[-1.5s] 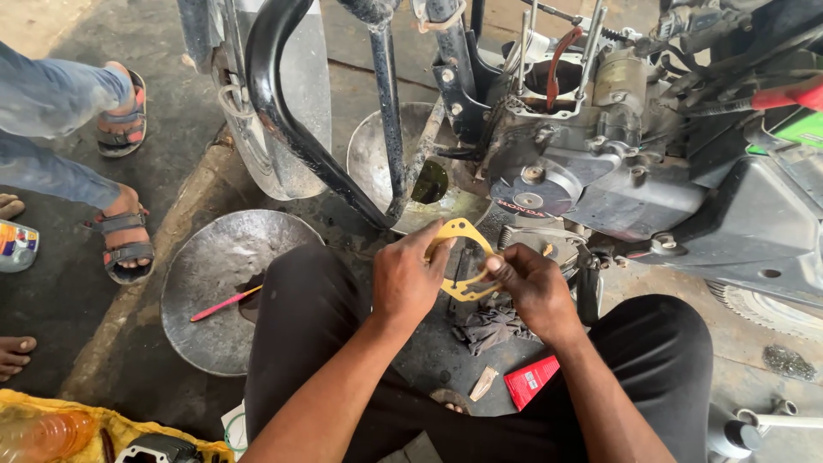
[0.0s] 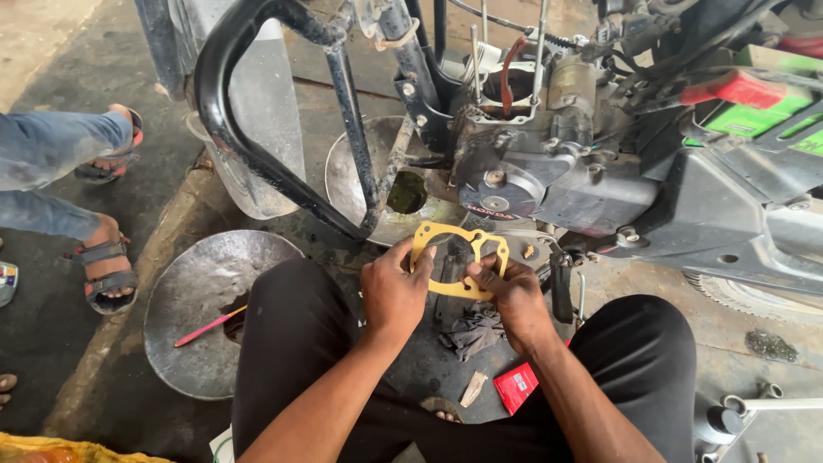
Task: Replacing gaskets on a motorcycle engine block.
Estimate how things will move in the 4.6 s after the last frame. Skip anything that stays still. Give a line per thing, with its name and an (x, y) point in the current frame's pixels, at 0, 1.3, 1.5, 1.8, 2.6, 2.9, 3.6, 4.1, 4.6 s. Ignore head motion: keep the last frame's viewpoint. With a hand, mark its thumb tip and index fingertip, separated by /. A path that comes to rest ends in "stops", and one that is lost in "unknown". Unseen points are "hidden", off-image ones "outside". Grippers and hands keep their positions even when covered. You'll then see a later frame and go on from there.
yellow engine gasket: (458, 260) (463, 285) (464, 291) (465, 297) (458, 279) (460, 276) (466, 303) (465, 288) (465, 286)
left hand: (432, 248)/(420, 237) (450, 280)/(452, 249) (453, 289)/(454, 258) (451, 287)/(454, 254) (440, 269)/(436, 243) (442, 258)/(432, 236) (459, 278)/(462, 259) (455, 270)/(451, 251) (451, 268)/(446, 246)
right hand: (473, 268)/(468, 276) (464, 276)/(469, 262) (465, 270)/(472, 262) (461, 274)/(466, 262) (476, 276)/(478, 266) (485, 273)/(484, 268) (484, 271)/(484, 280) (497, 259)/(489, 268) (494, 264)/(492, 278)

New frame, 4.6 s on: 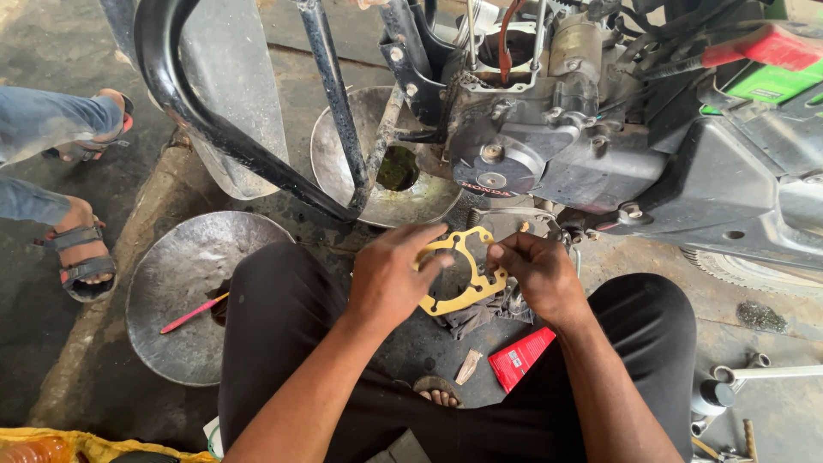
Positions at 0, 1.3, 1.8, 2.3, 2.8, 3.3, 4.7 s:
yellow engine gasket: (460, 271) (466, 273) (472, 267) (467, 268) (464, 263) (459, 274) (446, 243)
left hand: (446, 253)/(440, 230) (449, 247)/(442, 229) (462, 252)/(456, 206) (457, 271)/(472, 226) (458, 256)/(466, 204) (450, 256)/(452, 231) (432, 228)/(413, 218)
right hand: (491, 248)/(489, 262) (481, 251)/(480, 254) (479, 255)/(477, 264) (472, 267)/(471, 264) (474, 264)/(476, 277) (478, 252)/(473, 267) (470, 257)/(459, 249)

